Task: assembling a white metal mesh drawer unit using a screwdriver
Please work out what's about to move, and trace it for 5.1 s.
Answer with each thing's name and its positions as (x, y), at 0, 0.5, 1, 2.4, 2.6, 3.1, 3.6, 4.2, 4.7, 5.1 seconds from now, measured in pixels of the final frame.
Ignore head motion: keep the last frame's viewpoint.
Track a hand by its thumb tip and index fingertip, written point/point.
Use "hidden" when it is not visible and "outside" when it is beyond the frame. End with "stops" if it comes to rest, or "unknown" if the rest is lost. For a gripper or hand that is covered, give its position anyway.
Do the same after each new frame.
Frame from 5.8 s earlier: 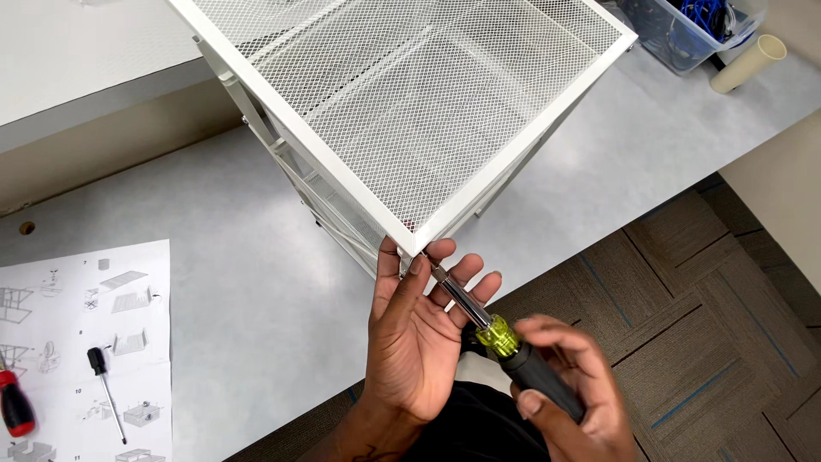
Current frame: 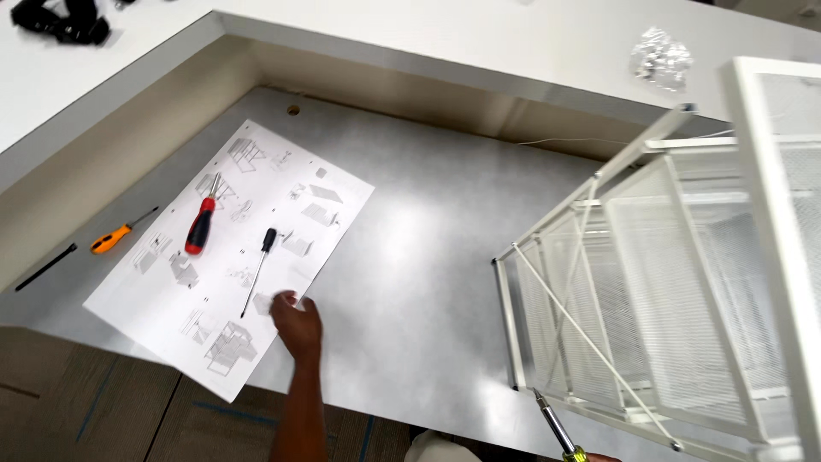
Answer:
left hand: (307, 304)/(296, 297) (594, 445)/(600, 446) outside outside outside outside outside outside outside outside

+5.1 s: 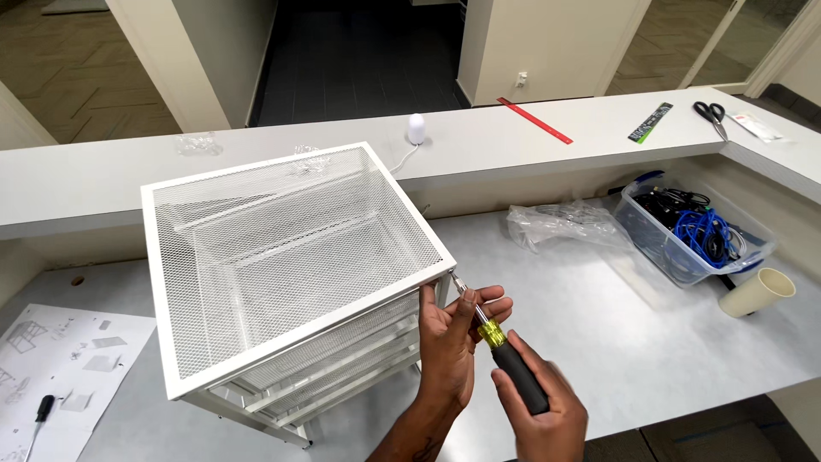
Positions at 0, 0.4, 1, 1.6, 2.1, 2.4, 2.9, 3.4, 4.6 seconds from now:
left hand: (468, 288)/(450, 263) (465, 291)/(448, 268) (466, 285)/(445, 262) (470, 286)/(449, 263) (477, 287)/(451, 260) (472, 284)/(452, 260) (474, 285)/(451, 261) (470, 284)/(449, 260) (459, 274)/(449, 260)
right hand: (505, 368)/(511, 342) (530, 368)/(486, 360) (519, 369)/(491, 355) (519, 367)/(488, 353) (503, 384)/(511, 359) (499, 384)/(507, 360) (508, 376)/(505, 359) (506, 379)/(500, 351) (523, 369)/(497, 350)

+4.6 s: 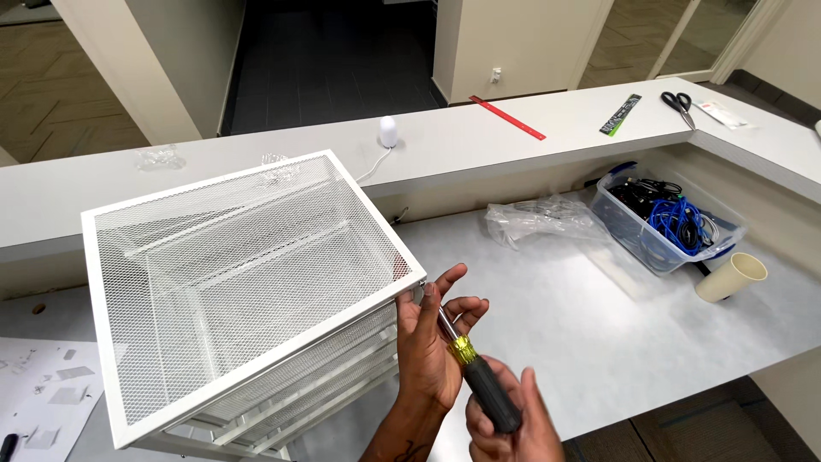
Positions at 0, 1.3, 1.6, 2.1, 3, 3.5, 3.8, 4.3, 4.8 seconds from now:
right hand: (504, 377)/(477, 358) (496, 382)/(483, 358) (485, 383)/(482, 355) (486, 378)/(480, 354) (501, 380)/(479, 360) (490, 377)/(479, 352) (500, 379)/(487, 357) (485, 390)/(492, 364) (485, 398)/(496, 359)

